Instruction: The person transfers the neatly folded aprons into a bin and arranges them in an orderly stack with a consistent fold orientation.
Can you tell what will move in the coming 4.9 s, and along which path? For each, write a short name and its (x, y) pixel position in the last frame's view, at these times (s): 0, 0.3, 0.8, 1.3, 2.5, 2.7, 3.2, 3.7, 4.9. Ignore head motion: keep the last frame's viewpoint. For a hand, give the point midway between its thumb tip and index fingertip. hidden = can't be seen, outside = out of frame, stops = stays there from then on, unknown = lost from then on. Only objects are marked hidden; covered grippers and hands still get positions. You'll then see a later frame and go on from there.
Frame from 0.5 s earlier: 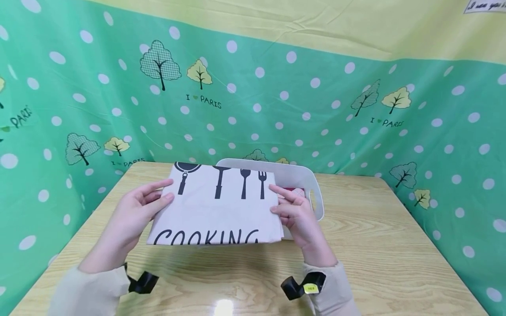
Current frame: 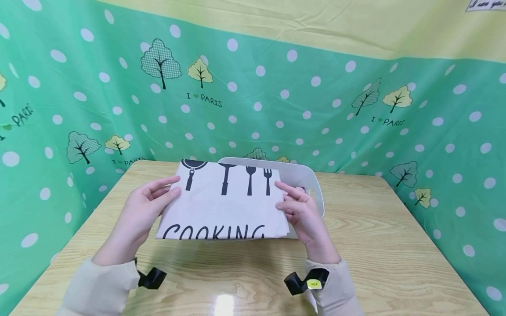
folded white apron with cooking print: (226, 198) (230, 197) (237, 194) (244, 192) (254, 189) (255, 189) (257, 187) (259, 186) (262, 180)
left hand: (174, 183) (178, 182) (185, 180) (192, 177) (205, 177) (207, 176) (209, 175) (211, 174) (218, 167)
right hand: (275, 195) (279, 193) (286, 190) (292, 187) (301, 186) (301, 186) (304, 185) (304, 185) (306, 182)

